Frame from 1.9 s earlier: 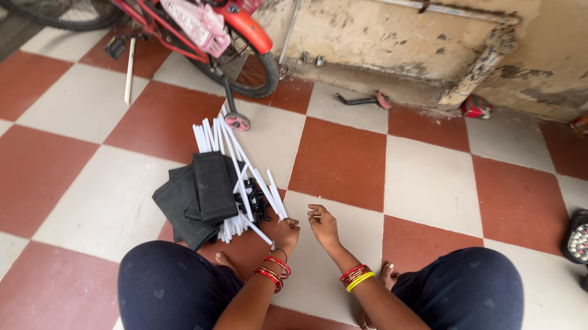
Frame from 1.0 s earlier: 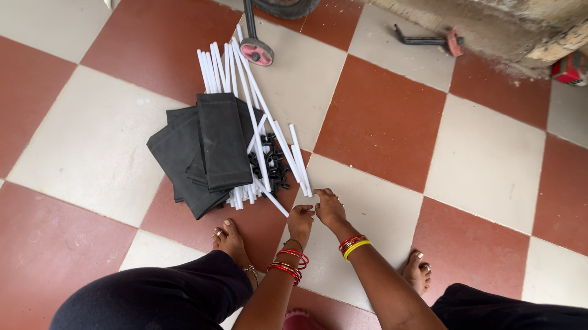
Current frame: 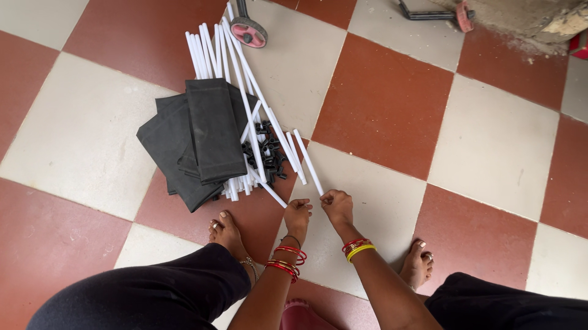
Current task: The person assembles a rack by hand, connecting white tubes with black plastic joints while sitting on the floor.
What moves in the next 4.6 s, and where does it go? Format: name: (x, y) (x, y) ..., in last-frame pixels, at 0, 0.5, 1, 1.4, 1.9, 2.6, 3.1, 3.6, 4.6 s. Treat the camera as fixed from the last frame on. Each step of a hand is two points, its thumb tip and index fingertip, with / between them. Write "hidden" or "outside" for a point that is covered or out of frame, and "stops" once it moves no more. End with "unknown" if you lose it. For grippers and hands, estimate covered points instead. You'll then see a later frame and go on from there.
short white tube: (309, 163) (320, 173) (333, 177) (332, 176) (333, 174) (331, 169) (330, 171) (333, 170) (348, 188)
black plastic joint: hidden hidden hidden hidden hidden (308, 160) (348, 155) (361, 163) (426, 177)
left hand: (304, 209)/(308, 202) (303, 209)/(307, 203) (293, 210)/(294, 205) (283, 197)/(283, 175) (273, 173)/(271, 167) (312, 162)/(307, 162) (344, 151)/(341, 151) (357, 165)/(354, 163) (370, 187)/(371, 182)
right hand: (322, 204)/(322, 199) (321, 215)/(318, 208) (328, 229)/(326, 222) (327, 225)/(325, 217) (327, 218)/(326, 211) (327, 221)/(326, 213) (329, 230)/(328, 218) (344, 221)/(348, 200) (417, 178)/(420, 173)

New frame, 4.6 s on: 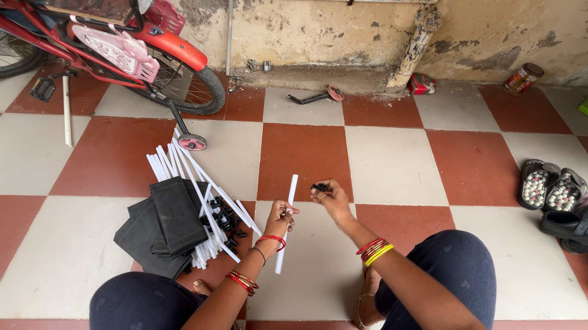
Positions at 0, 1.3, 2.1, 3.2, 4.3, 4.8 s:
black plastic joint: (322, 188) (315, 173) (315, 172) (311, 170) (287, 174) (260, 181)
left hand: (291, 211)/(290, 207) (300, 217)/(308, 212) (300, 216)/(308, 211) (300, 214)/(306, 209) (266, 190)/(258, 197) (264, 183)/(260, 170)
right hand: (316, 191)/(317, 187) (319, 177)/(313, 169) (318, 177)/(312, 167) (313, 176)/(310, 168) (288, 212)/(279, 208) (280, 210)/(274, 211)

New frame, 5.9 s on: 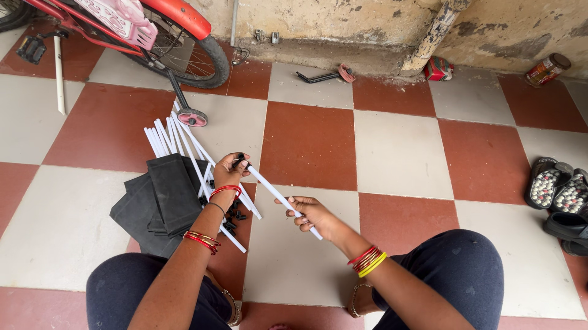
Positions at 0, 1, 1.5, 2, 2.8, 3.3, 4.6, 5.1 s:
short white tube: (285, 202) (278, 195) (282, 187) (280, 200) (287, 189) (286, 200) (289, 198) (293, 190)
black plastic joint: (241, 161) (235, 162) (236, 160) (235, 162) (240, 162) (242, 161) (241, 174) (254, 163)
left hand: (246, 160)/(247, 156) (238, 160)/(241, 157) (239, 159)/(239, 154) (239, 161)/(240, 156) (243, 157)/(246, 163) (245, 157)/(248, 165) (247, 163)/(249, 178) (256, 173)/(241, 175)
right hand: (289, 199)/(278, 205) (292, 200)/(282, 206) (296, 200)/(296, 188) (287, 203)/(278, 213) (297, 199)/(298, 184) (292, 200)/(282, 210) (305, 198)/(309, 218) (310, 195)/(302, 211)

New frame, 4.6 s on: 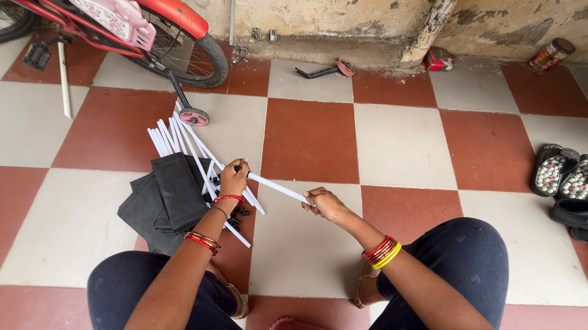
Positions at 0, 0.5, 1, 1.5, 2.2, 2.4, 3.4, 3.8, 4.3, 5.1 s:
short white tube: (289, 192) (293, 184) (297, 185) (301, 186) (305, 183) (303, 182) (309, 177) (320, 174) (327, 169) (325, 168)
black plastic joint: (241, 171) (253, 159) (277, 142) (313, 144) (330, 151) (328, 150) (340, 146) (356, 144) (365, 140) (366, 139)
black plastic joint: hidden hidden hidden hidden (229, 217) (231, 216) (246, 207) (263, 196) (261, 179) (267, 182)
left hand: (247, 159)/(249, 174) (256, 169)/(241, 171) (266, 214)/(269, 214) (241, 228)/(242, 225) (233, 218)/(226, 219) (236, 216)/(227, 219) (253, 206)/(242, 208) (263, 192)/(266, 192) (264, 180)/(266, 176) (269, 186)/(273, 175)
right hand: (305, 192)/(310, 212) (310, 188)/(302, 205) (299, 194)/(291, 197) (295, 197)/(292, 196) (295, 190)/(295, 193) (294, 190)/(293, 192) (297, 183)/(297, 186) (306, 181)/(306, 184) (313, 175)/(312, 178) (311, 174)/(311, 176)

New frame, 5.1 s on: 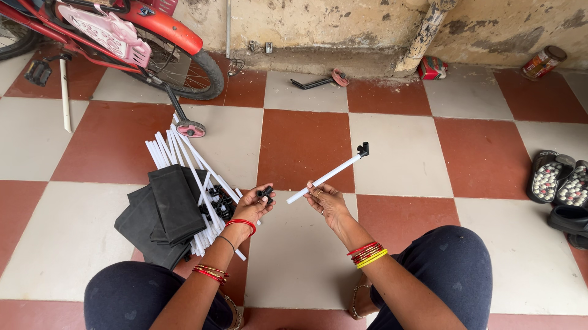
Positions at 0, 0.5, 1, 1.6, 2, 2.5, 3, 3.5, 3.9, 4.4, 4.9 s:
short white tube: (323, 179) (323, 180) (322, 179) (323, 179) (322, 180) (314, 194) (298, 192) (294, 195) (288, 197) (281, 205) (284, 196)
black plastic joint: (363, 149) (365, 155) (364, 157) (367, 158) (369, 162) (365, 190) (350, 192) (349, 208) (339, 219) (323, 241) (332, 219)
black plastic joint: (266, 193) (268, 192) (274, 194) (273, 194) (271, 194) (261, 191) (246, 186) (242, 177) (239, 171) stops
left hand: (268, 197)/(271, 186) (273, 197)/(269, 183) (280, 201)/(274, 188) (279, 201)/(274, 188) (277, 200)/(273, 187) (269, 192)/(266, 182) (254, 187)/(251, 178) (248, 179)/(248, 165) (242, 175)/(242, 174) (243, 173)/(244, 174) (244, 173)/(239, 164)
right hand: (309, 185)/(309, 187) (309, 184)/(309, 186) (307, 182)/(308, 186) (307, 184)/(307, 186) (304, 185)/(305, 188) (295, 192)/(293, 194) (292, 199)/(297, 191) (294, 200)/(291, 191) (286, 202)/(284, 190) (280, 199)/(276, 203) (285, 201)/(282, 187)

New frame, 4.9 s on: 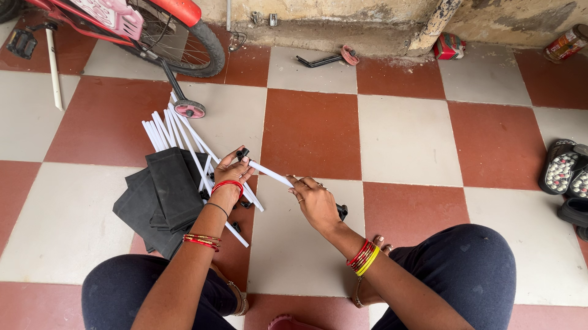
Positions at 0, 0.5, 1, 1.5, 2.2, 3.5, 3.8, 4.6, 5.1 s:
short white tube: (291, 186) (287, 192) (289, 186) (286, 187) (290, 200) (290, 195) (291, 182) (294, 191) (293, 183)
black plastic joint: (342, 212) (327, 236) (338, 215) (338, 216) (332, 240) hidden (346, 193) (348, 196) (349, 198)
black plastic joint: (243, 155) (245, 153) (238, 153) (234, 157) (243, 158) (240, 161) (233, 165) (244, 164) (236, 167)
left hand: (248, 159)/(243, 150) (249, 158)/(248, 152) (248, 148)/(244, 145) (242, 146)/(241, 163) (251, 148)/(247, 161) (249, 154)/(249, 168) (241, 154)/(243, 169) (252, 156)/(253, 167) (243, 158)/(248, 169)
right hand: (292, 192)/(289, 176) (287, 192)/(282, 191) (288, 190)/(285, 176) (292, 193)/(284, 182) (290, 194)/(276, 201) (307, 203)/(292, 207) (303, 187)/(301, 181) (308, 192)/(306, 205) (311, 190)/(301, 179)

